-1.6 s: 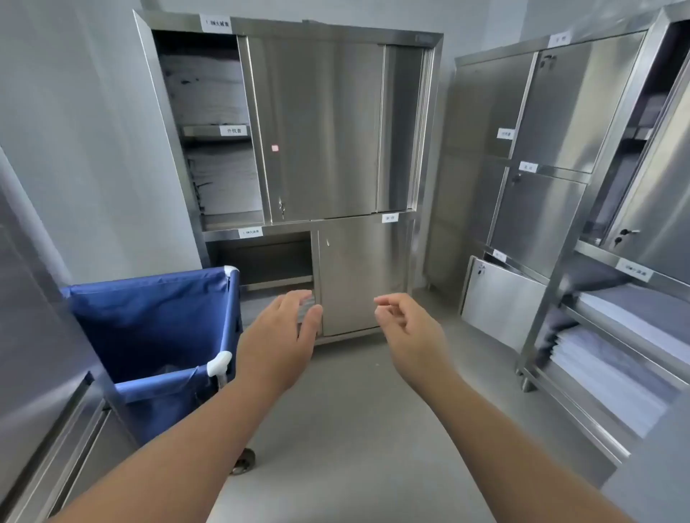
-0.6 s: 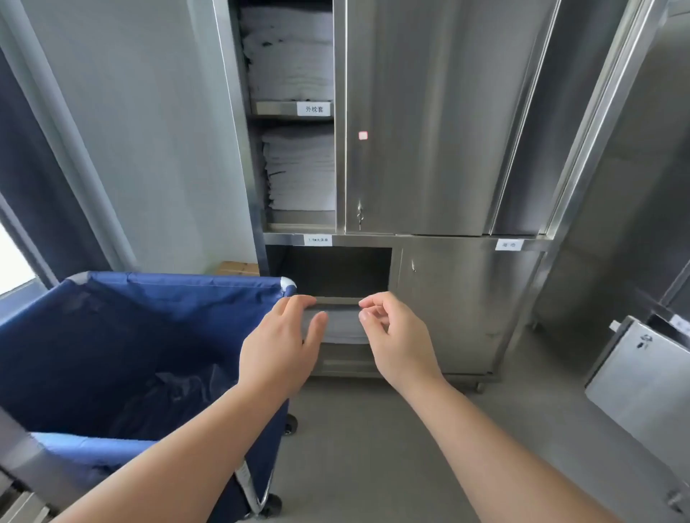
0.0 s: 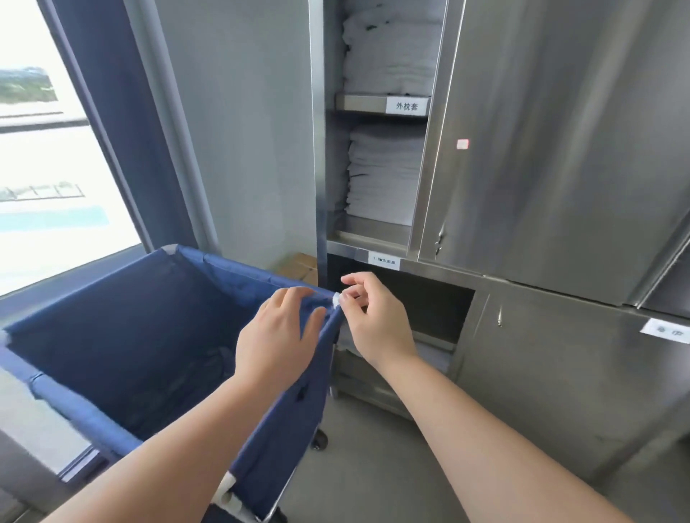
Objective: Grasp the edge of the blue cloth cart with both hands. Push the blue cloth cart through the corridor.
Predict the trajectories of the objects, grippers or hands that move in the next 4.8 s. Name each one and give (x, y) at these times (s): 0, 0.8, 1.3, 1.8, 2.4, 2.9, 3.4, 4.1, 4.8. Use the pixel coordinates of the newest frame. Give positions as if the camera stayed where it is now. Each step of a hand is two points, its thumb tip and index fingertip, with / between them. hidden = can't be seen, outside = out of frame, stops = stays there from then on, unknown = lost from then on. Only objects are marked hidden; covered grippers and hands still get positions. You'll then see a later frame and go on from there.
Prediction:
blue cloth laundry cart: (178, 361) (178, 361) (178, 361) (215, 349) (214, 350) (231, 359) (257, 374) (298, 385) (362, 414)
left hand: (319, 306)/(312, 293) (282, 264)/(268, 259) (292, 313)/(274, 316) (282, 387)/(254, 395) (291, 405)/(265, 421) (311, 418)/(291, 433) (350, 445)/(332, 462) (429, 457)/(411, 488) (537, 507)/outside
right hand: (344, 294)/(343, 281) (309, 245)/(303, 244) (308, 292)/(296, 289) (309, 349)/(292, 346) (317, 365)/(304, 365) (340, 371)/(328, 374) (379, 391)/(364, 393) (432, 408)/(426, 409) (524, 462)/(504, 452)

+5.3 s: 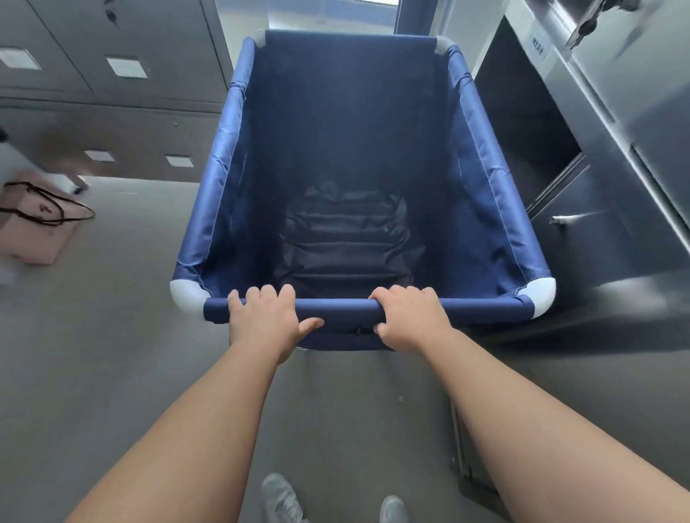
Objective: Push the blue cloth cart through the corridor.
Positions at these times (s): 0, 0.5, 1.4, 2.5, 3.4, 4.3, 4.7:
blue cloth laundry cart: (356, 183) (366, 227) (360, 266) (332, 322) (265, 320) (137, 294) (134, 267)
left hand: (319, 315)/(284, 306) (326, 380)/(285, 368) (315, 425)/(271, 413) (268, 501)/(275, 461) outside/(328, 510) (149, 460)/(111, 416) (174, 396)/(165, 371)
right hand: (378, 319)/(374, 302) (403, 378)/(386, 334) (434, 421)/(422, 413) outside/(310, 500) (393, 428)/(365, 408) (206, 412)/(202, 367) (190, 385)/(204, 363)

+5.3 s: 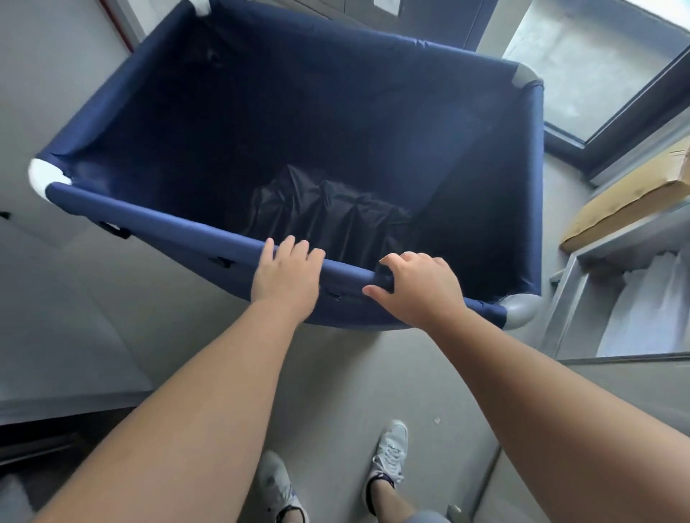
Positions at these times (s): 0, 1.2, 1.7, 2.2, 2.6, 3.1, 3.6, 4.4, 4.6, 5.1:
blue cloth laundry cart: (318, 162) (260, 102) (307, 105) (307, 88) (284, 60) (273, 49) (248, 43) (148, 18) (117, 6) outside
left hand: (312, 277)/(318, 246) (301, 232)/(298, 243) (376, 211)/(365, 234) (364, 207)/(362, 232) (333, 178)/(326, 210) (356, 162)/(328, 198) (335, 147)/(312, 183) (236, 116)/(216, 149) (210, 108)/(191, 140) (139, 86)/(123, 118)
right hand: (367, 285)/(386, 268) (362, 243)/(374, 263) (387, 196)/(387, 202) (375, 196)/(368, 197) (380, 151)/(371, 146) (372, 134)/(367, 131) (346, 120)/(348, 106) (256, 90)/(262, 88) (231, 79)/(239, 78) (164, 58)/(177, 61)

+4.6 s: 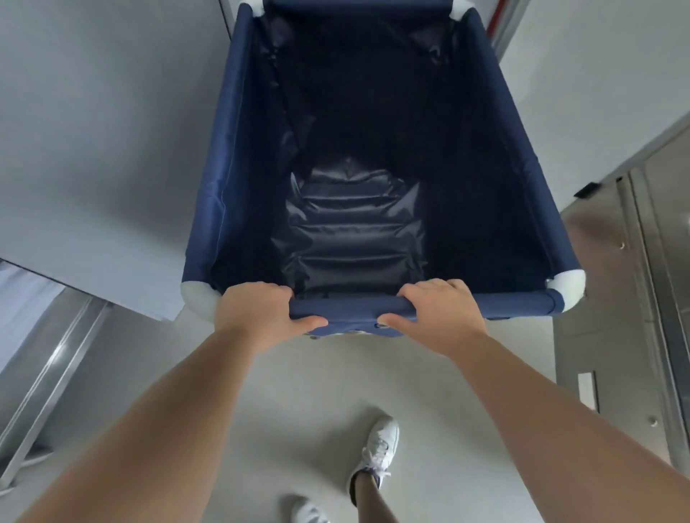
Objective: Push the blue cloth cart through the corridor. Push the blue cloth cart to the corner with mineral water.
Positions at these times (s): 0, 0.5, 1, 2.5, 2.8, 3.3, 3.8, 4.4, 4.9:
blue cloth laundry cart: (369, 167) (362, 93) (357, 31) outside outside outside outside outside outside
left hand: (322, 317)/(282, 312) (320, 223)/(288, 224) (319, 145)/(288, 152) (332, 12)/(312, 21) outside/(317, 3) outside outside outside outside
right hand: (382, 313)/(404, 308) (372, 220)/(392, 223) (363, 148)/(383, 153) (364, 13)/(382, 27) outside/(383, 14) outside outside outside outside

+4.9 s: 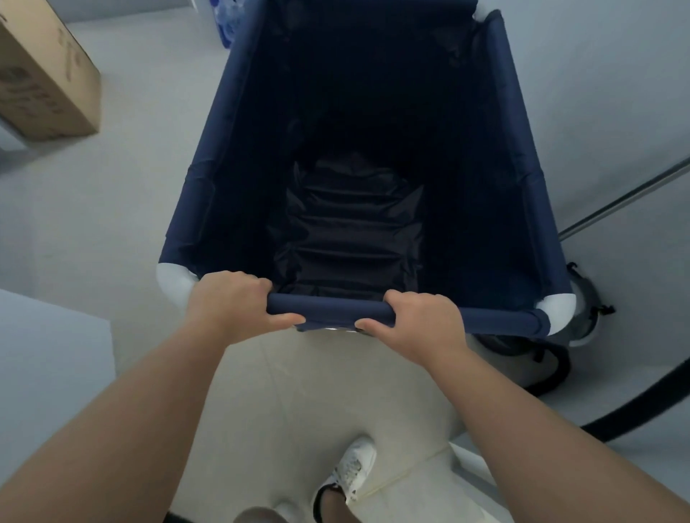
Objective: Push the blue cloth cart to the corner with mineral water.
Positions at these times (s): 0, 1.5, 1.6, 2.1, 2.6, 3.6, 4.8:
blue cloth laundry cart: (369, 167) (392, 24) (395, 18) outside outside outside outside
left hand: (301, 315)/(260, 304) (337, 122)/(302, 124) (342, 114)/(306, 118) (357, 74)/(324, 80) (363, 48)/(334, 57) (422, 32)/(398, 44) outside/(399, 11)
right hand: (361, 318)/(398, 317) (380, 128)/(408, 141) (384, 119)/(411, 132) (397, 78)/(419, 88) (415, 63)/(420, 60) (466, 32)/(469, 28) (450, 8)/(455, 26)

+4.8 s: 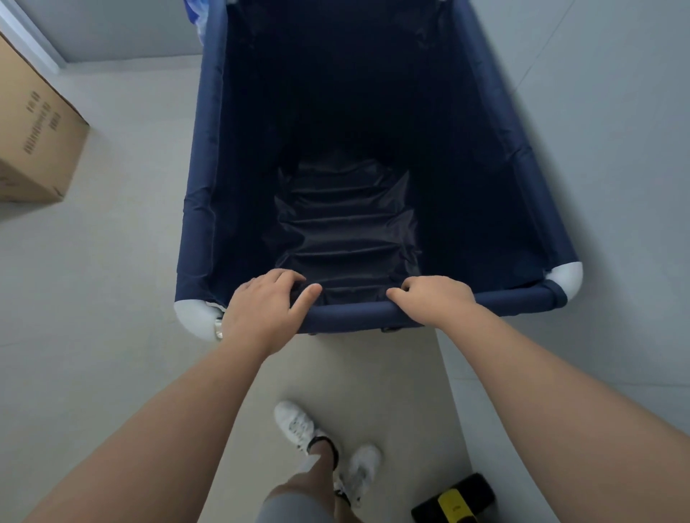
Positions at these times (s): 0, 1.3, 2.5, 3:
blue cloth laundry cart: (356, 162) (349, 152) (349, 157) (360, 148)
left hand: (311, 283)/(304, 283) (292, 276)/(294, 281) (293, 279)/(293, 282) (294, 277)/(288, 286)
right hand: (394, 287)/(405, 304) (385, 282)/(393, 291) (385, 280)/(396, 296) (391, 256)/(403, 280)

